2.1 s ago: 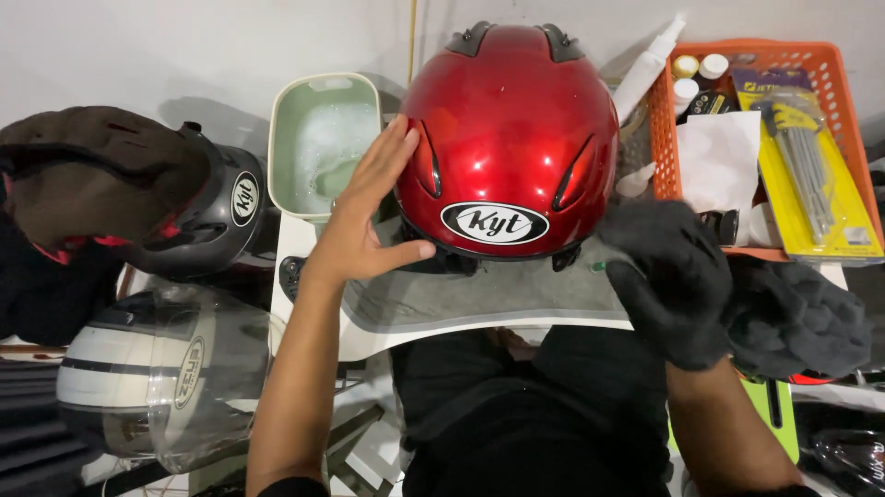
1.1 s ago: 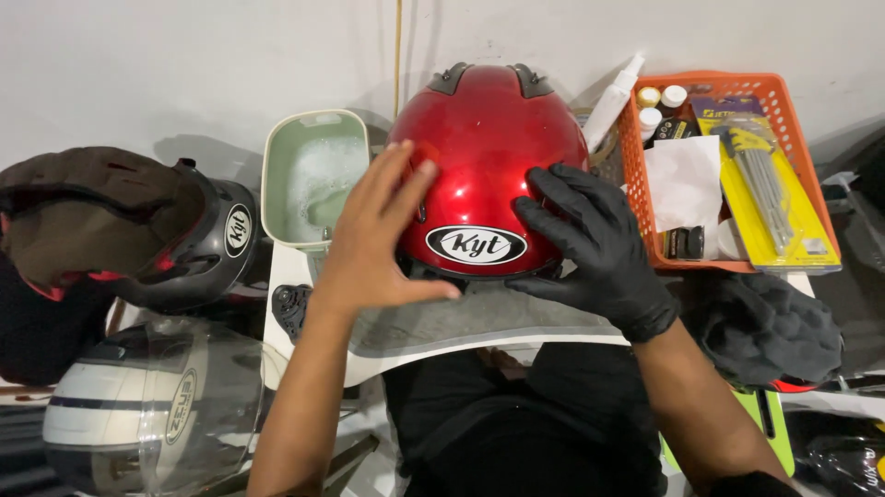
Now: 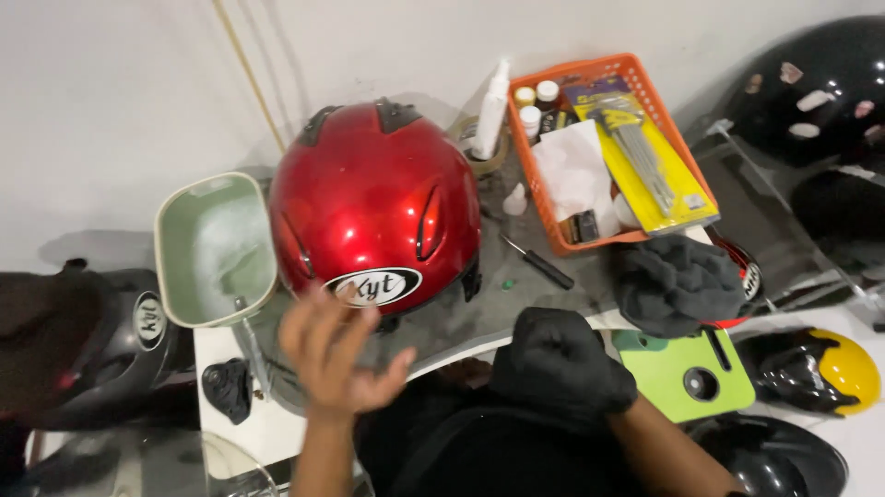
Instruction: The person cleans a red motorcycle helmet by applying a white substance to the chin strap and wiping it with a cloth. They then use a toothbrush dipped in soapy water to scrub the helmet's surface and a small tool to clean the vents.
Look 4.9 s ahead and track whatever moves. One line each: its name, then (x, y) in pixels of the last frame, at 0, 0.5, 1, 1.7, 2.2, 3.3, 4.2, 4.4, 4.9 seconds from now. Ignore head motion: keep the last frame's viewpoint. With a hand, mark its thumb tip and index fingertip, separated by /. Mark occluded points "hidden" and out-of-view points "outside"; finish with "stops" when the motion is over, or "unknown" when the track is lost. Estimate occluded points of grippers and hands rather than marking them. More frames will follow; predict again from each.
small white glue bottle: (514, 202) (514, 202) (514, 202) (516, 181) (528, 215) (490, 185) (503, 117) (584, 29) outside
green bottle cap: (509, 284) (509, 284) (502, 294) (490, 313) (462, 183) (467, 117) (570, 20) outside outside
left hand: (410, 353)/(371, 310) (523, 302)/(507, 274) (512, 292)/(505, 283) (494, 318)/(490, 306) (459, 195)/(470, 174) (470, 115)/(466, 126) (362, 90)/(388, 12) (334, 166)/(374, 112) (259, 253)/(318, 309)
right hand: (519, 346)/(537, 364) (595, 264)/(618, 199) (551, 208)/(549, 166) (520, 192)/(521, 175) (537, 230)/(528, 202) (489, 200)/(509, 172) (506, 149)/(514, 88) (581, 61)/outside (590, 33)/outside

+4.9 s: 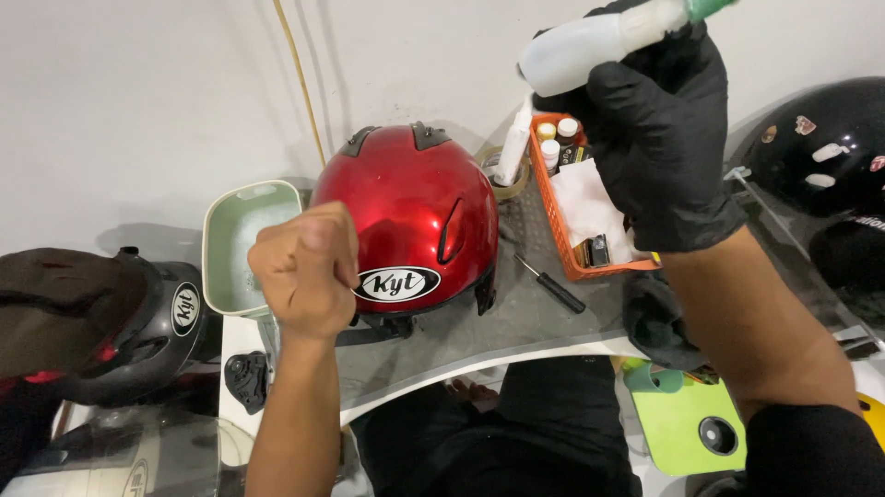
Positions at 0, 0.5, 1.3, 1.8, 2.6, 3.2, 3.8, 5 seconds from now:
small white glue bottle: (595, 46) (626, 80) (521, 121) (536, 129) (594, 235) (614, 249) (620, 238) hidden
green bottle cap: (711, 6) (772, 70) (457, 51) (473, 73) (642, 223) (656, 253) (652, 236) hidden
left hand: (316, 225)/(351, 287) (343, 314)/(336, 320) (362, 349)/(357, 355) (360, 357)/(375, 372) (529, 347)/(521, 337) (600, 274)/(602, 223) (603, 266)/(607, 228) (408, 331)/(388, 301)
right hand: (596, 74)/(601, 26) (617, 101)/(644, 61) (523, 136)/(523, 84) (548, 152)/(543, 91) (603, 242)/(608, 226) (620, 261)/(630, 234) (624, 250)/(638, 230) (545, 328)/(547, 287)

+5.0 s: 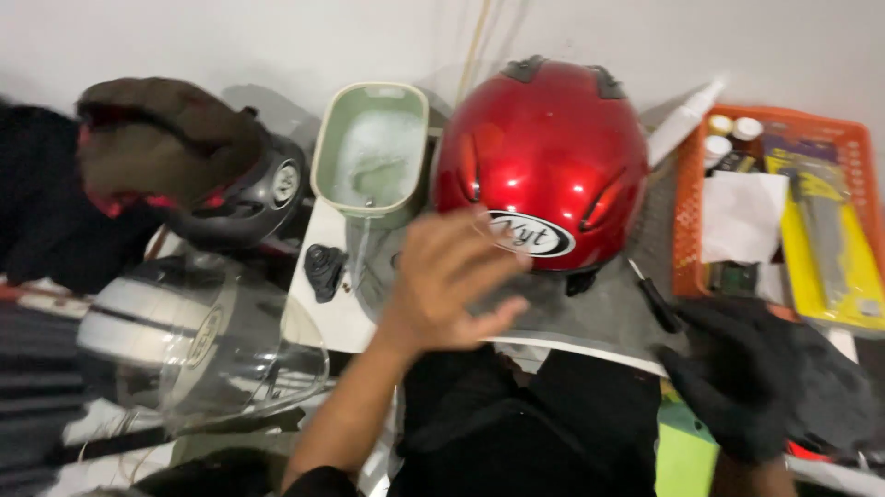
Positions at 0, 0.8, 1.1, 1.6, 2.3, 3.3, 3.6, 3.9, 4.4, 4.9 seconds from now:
red motorcycle helmet: (541, 166) (546, 167) (542, 174) (542, 174) (542, 174) (542, 174) (542, 174) (542, 178) (544, 183) (533, 189)
black-handled screwdriver: (653, 297) (653, 297) (653, 297) (653, 297) (653, 297) (653, 297) (657, 298) (654, 303) (851, 252) (738, 251)
left hand: (526, 297)/(525, 260) (508, 261)/(552, 194) (572, 395)/(571, 381) (566, 434)/(550, 435) (557, 384)/(544, 372) (494, 224)/(484, 141) (426, 301)/(435, 309) (467, 306)/(488, 264) (464, 266)/(493, 204) (485, 250)/(483, 197)
right hand: (658, 345)/(684, 305) (541, 263)/(572, 199) (651, 366)/(641, 305) (541, 385)/(536, 378) (666, 322)/(659, 280) (653, 358)/(649, 347) (671, 331)/(687, 305) (663, 327)/(661, 289) (852, 267)/(850, 278) (809, 280)/(810, 265)

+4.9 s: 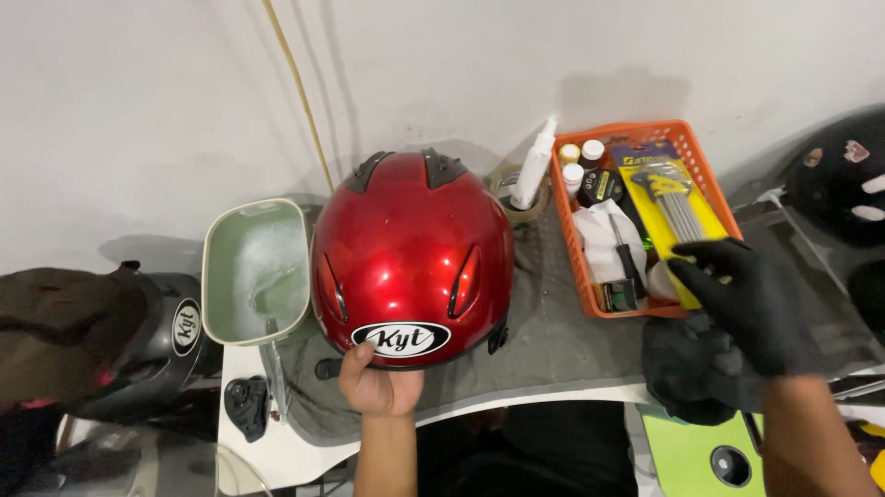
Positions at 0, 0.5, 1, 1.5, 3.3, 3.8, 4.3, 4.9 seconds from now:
red motorcycle helmet: (412, 260) (440, 215) (451, 223) stops
clear toothbrush: (277, 369) (277, 369) (277, 369) (273, 352) (254, 301) (250, 321) (233, 298) (255, 333)
left hand: (371, 344)/(359, 288) (445, 320)/(430, 260) (469, 346)/(465, 275) (283, 362)/(261, 354) (234, 319)/(238, 315) (239, 350)/(245, 344) (237, 334)/(238, 317) (252, 353)/(252, 355)
right hand: (676, 268)/(675, 252) (686, 423)/(670, 400) (627, 445)/(612, 424) (559, 443)/(545, 435) unknown

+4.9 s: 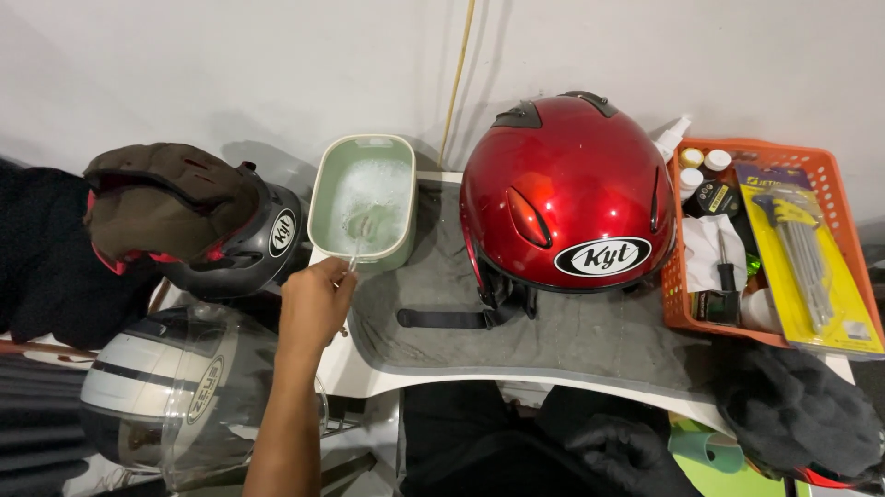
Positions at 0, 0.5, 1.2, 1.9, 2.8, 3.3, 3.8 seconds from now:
red motorcycle helmet: (568, 193) (568, 193) (567, 196) (569, 195) (513, 189) (540, 187) (537, 189)
clear toothbrush: (357, 253) (470, 333) (627, 381) (640, 375) (689, 381) (710, 377) (591, 321)
left hand: (351, 269)/(349, 272) (475, 346)/(470, 339) (540, 294)/(545, 292) (543, 289)/(543, 288) (579, 270)/(567, 244) (627, 242)/(623, 232) (473, 300)/(472, 299)
right hand: (581, 453)/(569, 444) (529, 418)/(520, 371) (609, 423)/(585, 410) (622, 415)/(602, 401) (666, 425)/(644, 408) (685, 424)/(668, 407) (623, 349)/(616, 344)

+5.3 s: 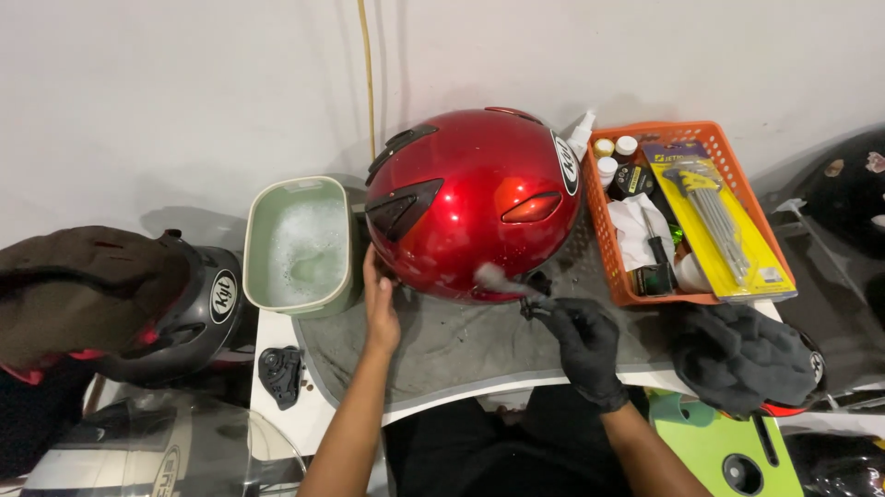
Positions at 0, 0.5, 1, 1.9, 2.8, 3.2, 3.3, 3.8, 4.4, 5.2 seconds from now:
clear toothbrush: (519, 290) (493, 311) (522, 302) (535, 289) (493, 309) (517, 297) (542, 274) (491, 320) (488, 315) (532, 299)
right hand: (546, 312)/(550, 308) (538, 314)/(541, 311) (550, 310)/(557, 300) (552, 307)/(553, 310) (548, 335)/(540, 354) (554, 318)/(556, 340) (547, 319)/(550, 342) (525, 331)/(527, 323) (533, 321)/(537, 335) (561, 322)/(563, 348)

